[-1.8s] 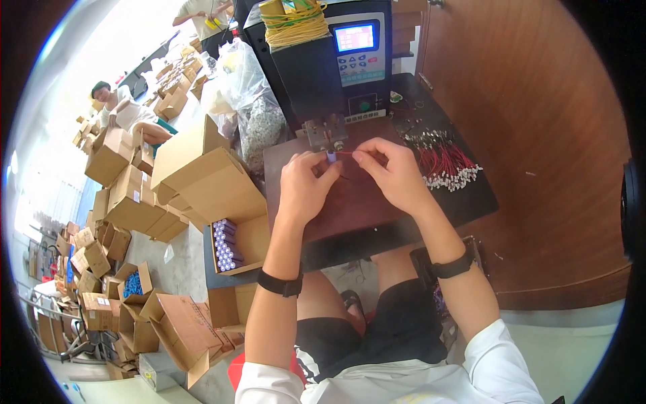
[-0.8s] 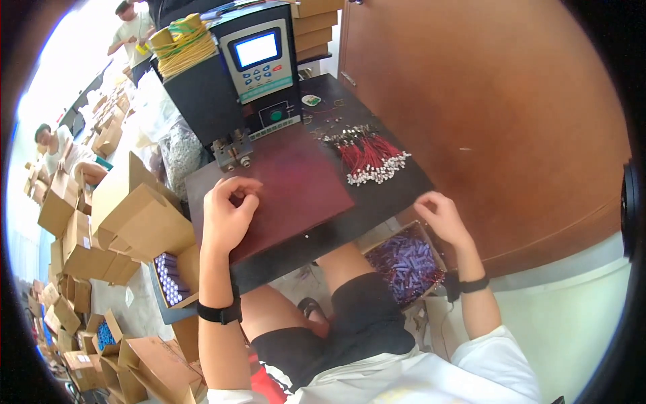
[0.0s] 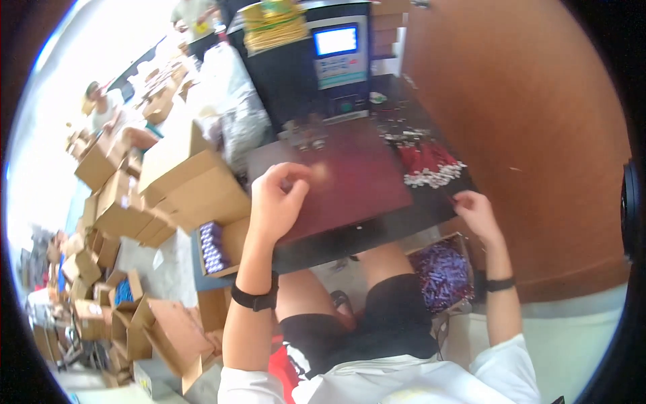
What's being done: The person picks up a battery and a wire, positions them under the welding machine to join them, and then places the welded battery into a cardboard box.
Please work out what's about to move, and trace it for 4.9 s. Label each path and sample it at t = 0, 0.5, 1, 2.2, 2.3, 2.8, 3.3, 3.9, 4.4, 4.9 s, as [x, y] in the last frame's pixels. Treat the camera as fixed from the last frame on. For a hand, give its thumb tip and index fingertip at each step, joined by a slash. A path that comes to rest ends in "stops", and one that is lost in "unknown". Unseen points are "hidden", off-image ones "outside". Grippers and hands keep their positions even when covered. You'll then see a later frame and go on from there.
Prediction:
purple cylindrical battery: hidden [211, 226] [212, 225] [313, 158] [313, 158] [311, 157] [304, 158] [312, 159] [313, 158] [374, 174]
red wire with white connector: [453, 201] [462, 206] [452, 167] [353, 143] [352, 143] [351, 142] [341, 153] [332, 148] [329, 147] [387, 161]
left hand: [292, 180]/[297, 172] [216, 227]/[207, 221] [220, 221]/[214, 216] [316, 168]/[304, 161] [316, 168]/[303, 161] [315, 167]/[304, 161] [299, 162]/[294, 159] [320, 165]/[309, 165] [321, 164]/[307, 166] [312, 176]/[315, 163]
right hand: [458, 207]/[457, 202] [474, 211]/[473, 212] [460, 170]/[456, 170] [363, 138]/[359, 143] [364, 139]/[359, 143] [364, 139]/[360, 142] [353, 149]/[353, 150] [343, 145]/[344, 150] [340, 144]/[341, 148] [400, 159]/[398, 164]

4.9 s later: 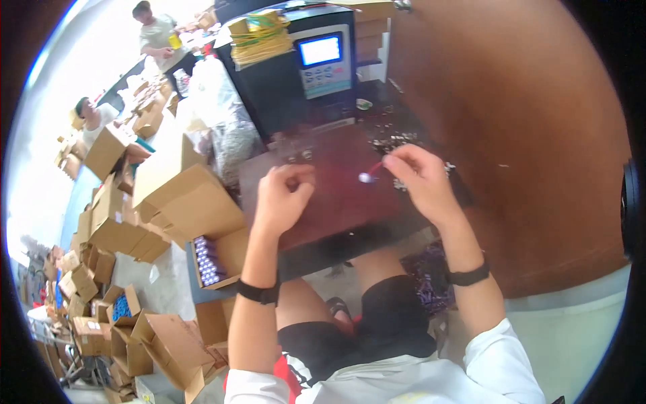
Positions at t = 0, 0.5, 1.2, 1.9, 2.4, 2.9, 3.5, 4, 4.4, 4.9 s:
purple cylindrical battery: hidden hidden hidden [205, 241] [224, 218] [289, 184] [306, 167] [306, 166] [305, 166] [295, 165]
red wire with white connector: hidden hidden hidden [458, 181] [448, 160] [352, 154] [346, 148] [346, 148] [346, 148] [340, 157]
left hand: [304, 184]/[308, 170] [303, 181]/[307, 170] [256, 202]/[258, 189] [211, 250]/[203, 246] [222, 214]/[215, 212] [293, 191]/[282, 183] [310, 175]/[301, 169] [311, 175]/[301, 168] [309, 173]/[299, 169] [291, 166]/[290, 162]
right hand: [392, 163]/[390, 168] [463, 209]/[465, 209] [453, 197]/[451, 193] [467, 186]/[466, 186] [454, 158]/[449, 162] [368, 153]/[361, 157] [361, 147]/[356, 152] [362, 148]/[357, 153] [362, 148]/[357, 151] [356, 157]/[353, 158]

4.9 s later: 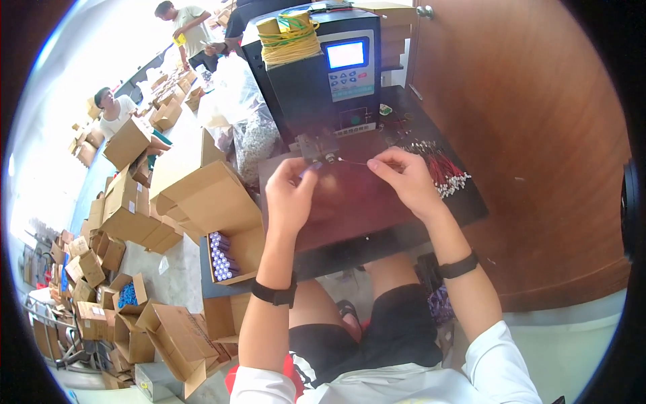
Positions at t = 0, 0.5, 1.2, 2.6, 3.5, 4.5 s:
red wire with white connector: [358, 163] [349, 174] [345, 161] hidden hidden hidden
red wire with white connector: hidden hidden hidden hidden [465, 216] [414, 175]
left hand: [310, 169]/[309, 165] [313, 172]/[306, 165] [333, 175]/[321, 182] [316, 185]/[322, 175] [309, 191]/[310, 181] [232, 214]/[226, 211]
right hand: [374, 163]/[371, 164] [361, 174]/[364, 177] [356, 160]/[356, 166] [479, 228]/[478, 229] [474, 224]/[475, 224] [426, 165]/[421, 171]

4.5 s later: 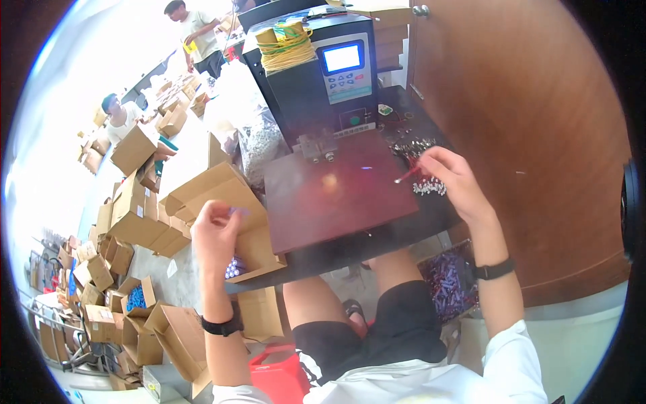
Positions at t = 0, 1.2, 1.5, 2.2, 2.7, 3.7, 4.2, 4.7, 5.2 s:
purple cylindrical battery: [237, 211] [326, 167] [325, 167] [317, 173] [324, 170] [330, 175] [477, 252] hidden hidden
red wire with white connector: [412, 172] [367, 166] [366, 167] [356, 168] [344, 161] [348, 170] hidden hidden hidden
left hand: [237, 214]/[232, 211] [329, 174]/[319, 170] [330, 175]/[319, 171] [321, 173]/[312, 167] [331, 173]/[320, 175] [336, 180]/[328, 175] [347, 194]/[342, 186] [345, 192]/[337, 184] [328, 191]/[325, 186]
right hand: [422, 161]/[418, 168] [376, 156]/[376, 162] [376, 156]/[375, 163] [365, 161]/[368, 164] [354, 159]/[353, 160] [359, 167]/[360, 167] [485, 233]/[486, 234] [448, 182]/[455, 180] [466, 191]/[465, 191]

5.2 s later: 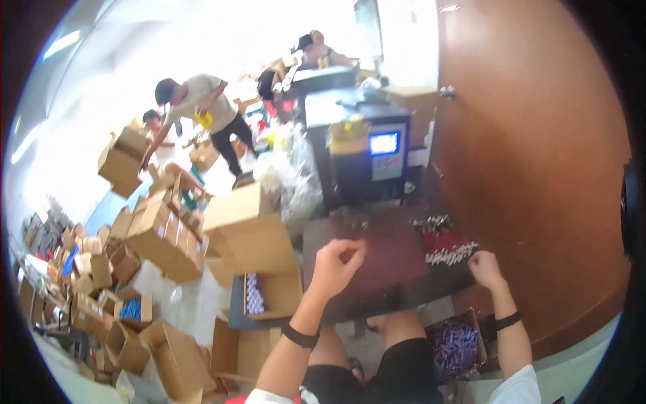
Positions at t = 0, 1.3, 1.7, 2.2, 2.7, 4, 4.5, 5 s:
purple cylindrical battery: hidden hidden [328, 254] [353, 241] [360, 235] [348, 234] [359, 233] [357, 233]
red wire with white connector: hidden [511, 247] [429, 233] [411, 222] [394, 211] [382, 235] [373, 232] [372, 230]
left hand: [361, 252]/[358, 247] [265, 279]/[264, 273] [329, 254]/[324, 236] [355, 249]/[347, 242] [361, 242]/[352, 235] [353, 236]/[351, 234] [364, 238]/[356, 236] [364, 237]/[356, 236]
right hand: [475, 261]/[474, 261] [498, 243]/[496, 246] [436, 238]/[434, 239] [402, 223]/[402, 225] [398, 215]/[399, 219] [389, 237]/[387, 243] [378, 235]/[380, 236] [378, 235]/[380, 235]

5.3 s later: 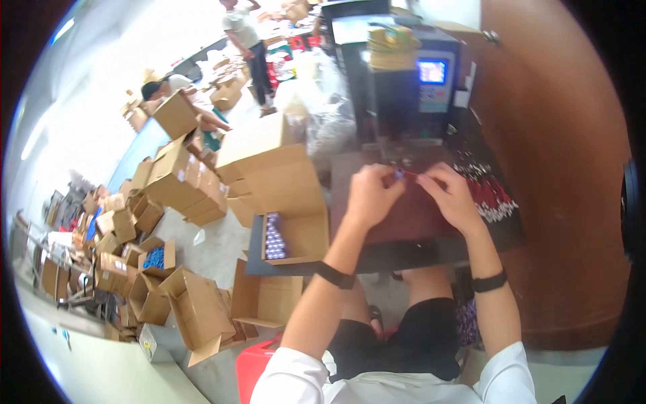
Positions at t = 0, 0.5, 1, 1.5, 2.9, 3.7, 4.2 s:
purple cylindrical battery: [399, 175] [405, 174] [405, 173] [445, 190] hidden hidden hidden
red wire with white connector: [414, 175] [421, 174] [422, 173] [462, 181] hidden hidden hidden
purple cylindrical battery: hidden hidden hidden hidden hidden [272, 218] [365, 190]
red wire with white connector: hidden hidden hidden hidden [497, 221] [518, 205] [450, 182]
left hand: [403, 182]/[392, 174] [397, 181]/[395, 173] [396, 180]/[394, 173] [400, 183]/[397, 176] [369, 187]/[369, 180] [283, 241]/[279, 240] [370, 192]/[364, 186]
right hand: [422, 180]/[423, 180] [427, 178]/[425, 184] [428, 177]/[425, 184] [471, 181]/[463, 188] [498, 226]/[498, 222] [523, 206]/[520, 208] [465, 184]/[460, 186]

